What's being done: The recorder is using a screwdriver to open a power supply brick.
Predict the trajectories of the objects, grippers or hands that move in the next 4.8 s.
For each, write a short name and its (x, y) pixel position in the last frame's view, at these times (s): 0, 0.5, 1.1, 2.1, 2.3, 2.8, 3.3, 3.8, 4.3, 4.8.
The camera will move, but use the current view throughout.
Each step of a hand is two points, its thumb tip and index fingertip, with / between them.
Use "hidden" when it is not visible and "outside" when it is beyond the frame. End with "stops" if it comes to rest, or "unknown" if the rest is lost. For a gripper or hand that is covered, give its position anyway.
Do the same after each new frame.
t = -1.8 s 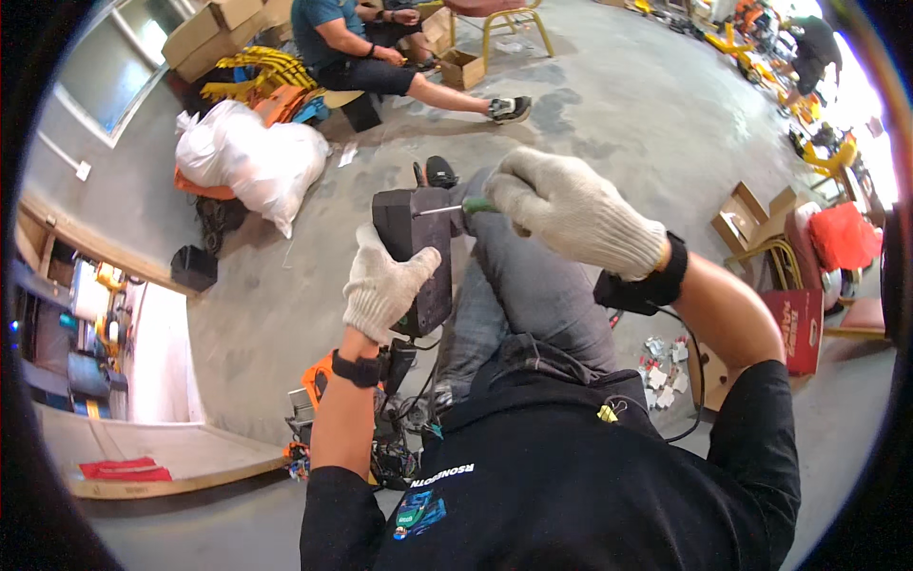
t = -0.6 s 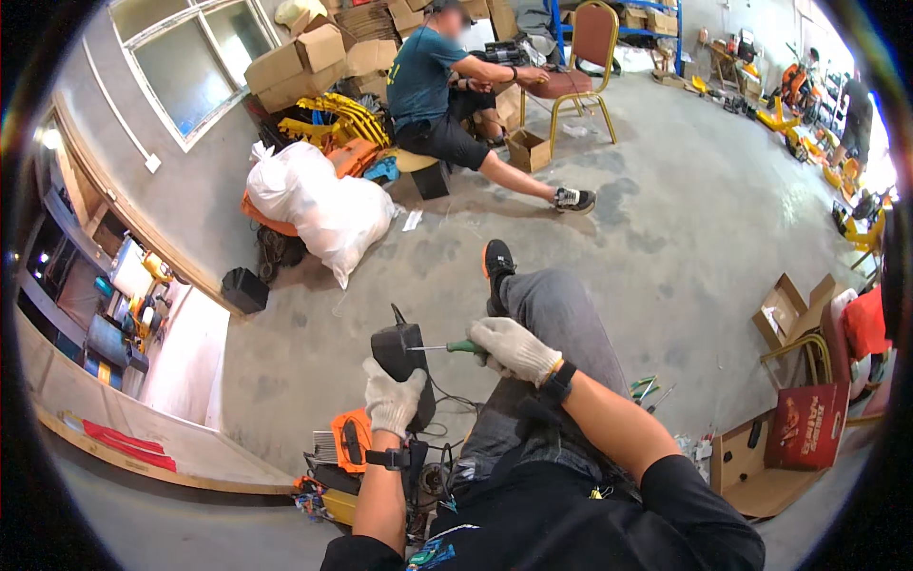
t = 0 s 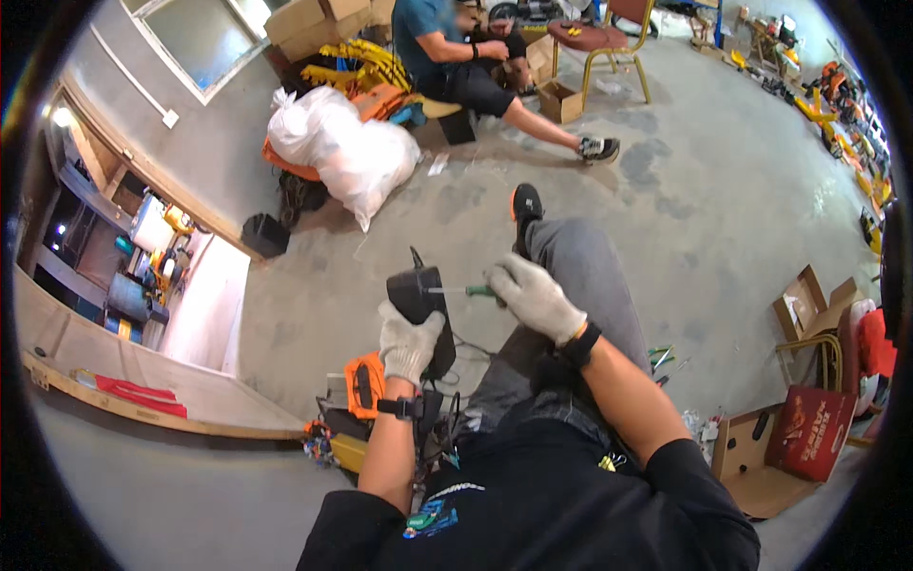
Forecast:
black power supply brick: (422, 314) (423, 319) (425, 321) (424, 330) stops
left hand: (437, 311)/(402, 305) (438, 317)/(404, 308) (439, 318)/(406, 311) (439, 328)/(405, 323) stops

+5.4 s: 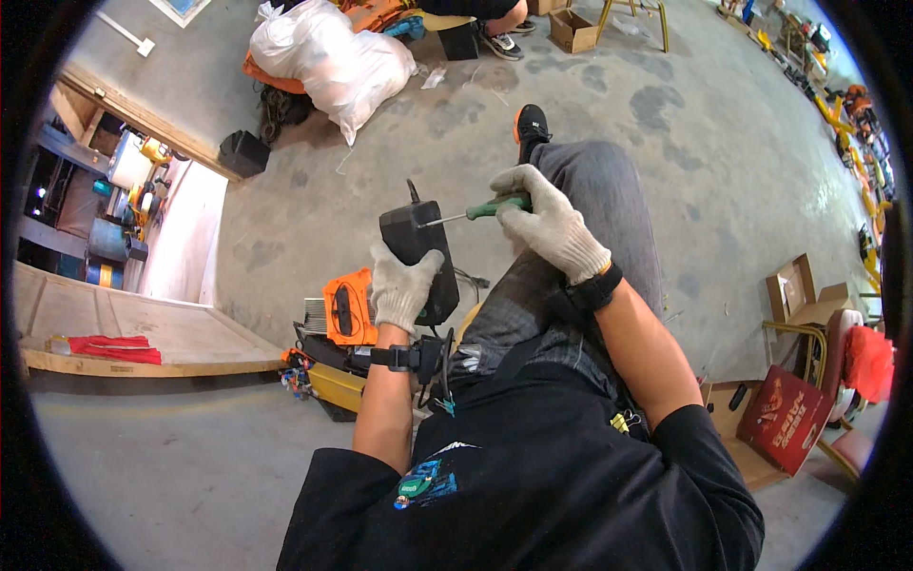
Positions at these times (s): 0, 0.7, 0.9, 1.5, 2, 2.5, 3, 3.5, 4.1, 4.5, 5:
black power supply brick: (419, 254) (419, 256) (420, 255) (421, 255) (444, 247) (454, 239) stops
green-handled screwdriver: (475, 213) (475, 217) (476, 213) (485, 197) (486, 175) (499, 204) (485, 210) (489, 209) stops
left hand: (434, 254)/(396, 248) (434, 255)/(397, 247) (434, 256)/(397, 247) (433, 253)/(400, 243) (459, 244)/(422, 229) (472, 246)/(432, 226) stops
right hand: (497, 202)/(496, 186) (503, 213)/(502, 195) (498, 208)/(499, 187) (511, 188)/(507, 183) (504, 189)/(485, 179) (476, 216)/(480, 233) (470, 221)/(477, 228) (473, 226)/(478, 229) (474, 221)/(479, 240) (473, 231)/(477, 239) (477, 222)/(486, 245)

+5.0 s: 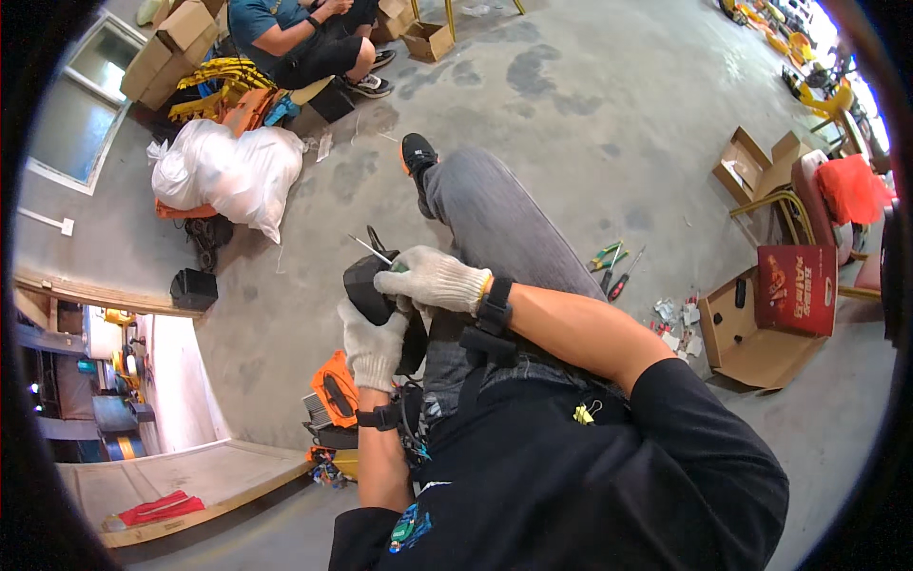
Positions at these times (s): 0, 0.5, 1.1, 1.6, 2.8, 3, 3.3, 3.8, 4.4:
black power supply brick: (379, 303) (378, 301) (373, 297) (297, 330) (263, 321) (265, 323) (274, 317) (284, 307) (301, 275)
green-handled screwdriver: (394, 266) (390, 265) (385, 264) hidden (620, 271) (610, 278) (598, 268) (611, 274) (623, 156)
left hand: (401, 303)/(363, 297) (401, 303)/(360, 293) (394, 300)/(353, 289) (285, 322)/(282, 314) (235, 324)/(241, 309) (237, 330)/(240, 313) (243, 321)/(251, 302) (258, 308)/(266, 295) (269, 288)/(283, 264)
right hand: (382, 285)/(403, 299) (382, 288)/(396, 297) (384, 289)/(390, 288) (522, 135)/(516, 142) (605, 274)/(608, 278) (595, 283)/(599, 288) (585, 277)/(587, 281) (597, 279)/(597, 285) (602, 155)/(594, 156)

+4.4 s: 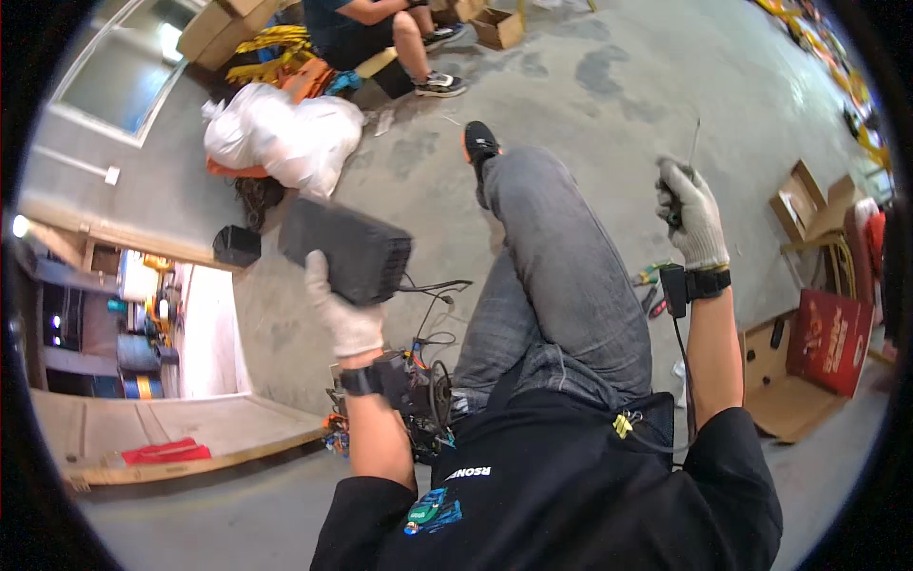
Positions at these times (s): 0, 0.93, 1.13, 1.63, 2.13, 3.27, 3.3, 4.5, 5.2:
black power supply brick: (347, 248) (378, 238) (377, 239) (329, 276) (341, 276) (353, 272) (353, 271) (369, 279) (369, 281)
green-handled screwdriver: (688, 174) (459, 222) (454, 224) (427, 258) (425, 283) (423, 299) (423, 299) (425, 304) (422, 308)
left hand: (312, 258)/(330, 235) (362, 255)/(389, 235) (369, 261)/(398, 241) (335, 280)/(351, 265) (353, 285)/(348, 270) (373, 283)/(360, 269) (373, 283)/(359, 269) (389, 289)/(375, 274) (389, 292)/(379, 279)
right hand: (667, 170)/(659, 169) (426, 250)/(436, 260) (422, 253)/(429, 260) (427, 268)/(430, 270) (444, 287)/(435, 271) (438, 303)/(434, 286) (438, 302)/(434, 284) (429, 291)/(441, 278) (426, 309)/(425, 294)

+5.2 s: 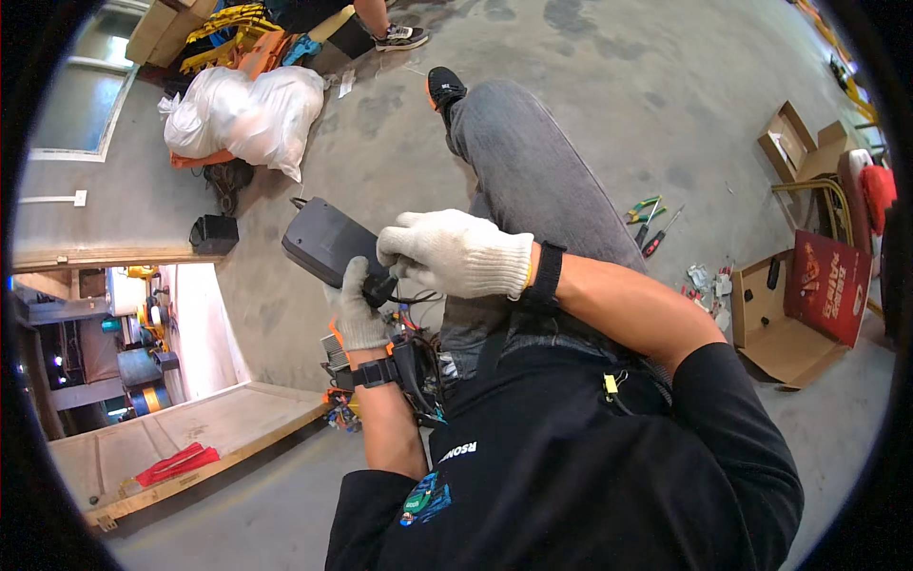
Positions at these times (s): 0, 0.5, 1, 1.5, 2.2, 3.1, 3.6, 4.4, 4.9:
green-handled screwdriver: (395, 273) (395, 269) (394, 267) (399, 262) stops
right hand: (399, 272)/(397, 256) (401, 269)/(391, 253) (394, 269)/(390, 244) (408, 255)/(398, 240) (405, 251)/(396, 228) (416, 250)/(403, 233) (423, 243)/(409, 228) (422, 244)/(402, 228) (421, 245)/(396, 232)

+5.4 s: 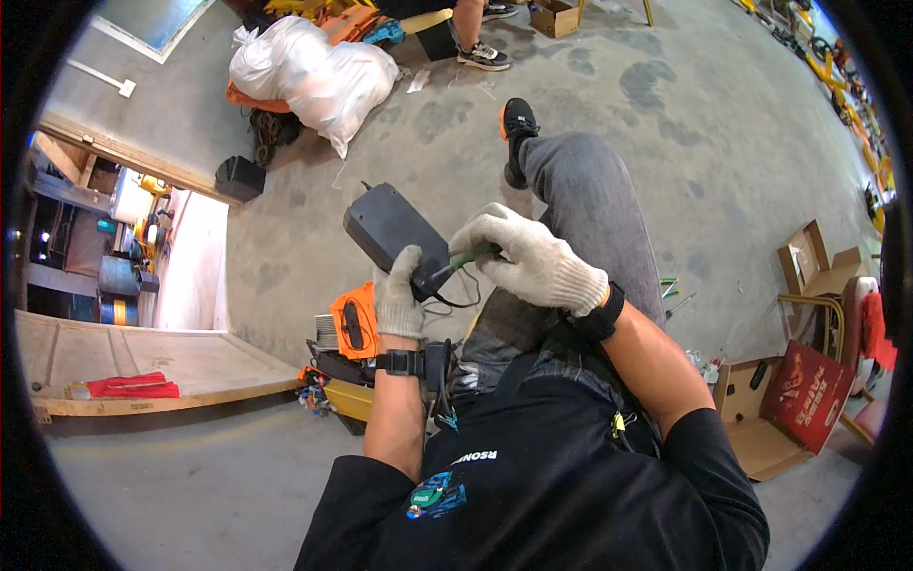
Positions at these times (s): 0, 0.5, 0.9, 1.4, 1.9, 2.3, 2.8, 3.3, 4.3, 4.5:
black power supply brick: (399, 241) (396, 236) (400, 223) (418, 217) (422, 218) (422, 216) (422, 214) (431, 211) stops
green-handled screwdriver: (458, 260) (467, 195) (453, 260) (446, 275) (437, 279) (430, 270) (434, 270) (440, 268) (449, 266) (453, 265)
left hand: (414, 250)/(407, 239) (404, 242)/(401, 231) (419, 234)/(418, 224) (440, 237)/(433, 230) (438, 243)/(436, 231) (427, 240)/(442, 235) (433, 237)/(440, 230) (442, 240)/(440, 231) (450, 236)/(445, 229) (455, 237)/(447, 231)
right hand: (486, 261)/(464, 248) (499, 187)/(484, 202) (446, 277)/(449, 265) (449, 280)/(458, 268) (445, 289)/(454, 276) (441, 285)/(452, 281) (441, 282)/(454, 277) (448, 282)/(456, 273) stops

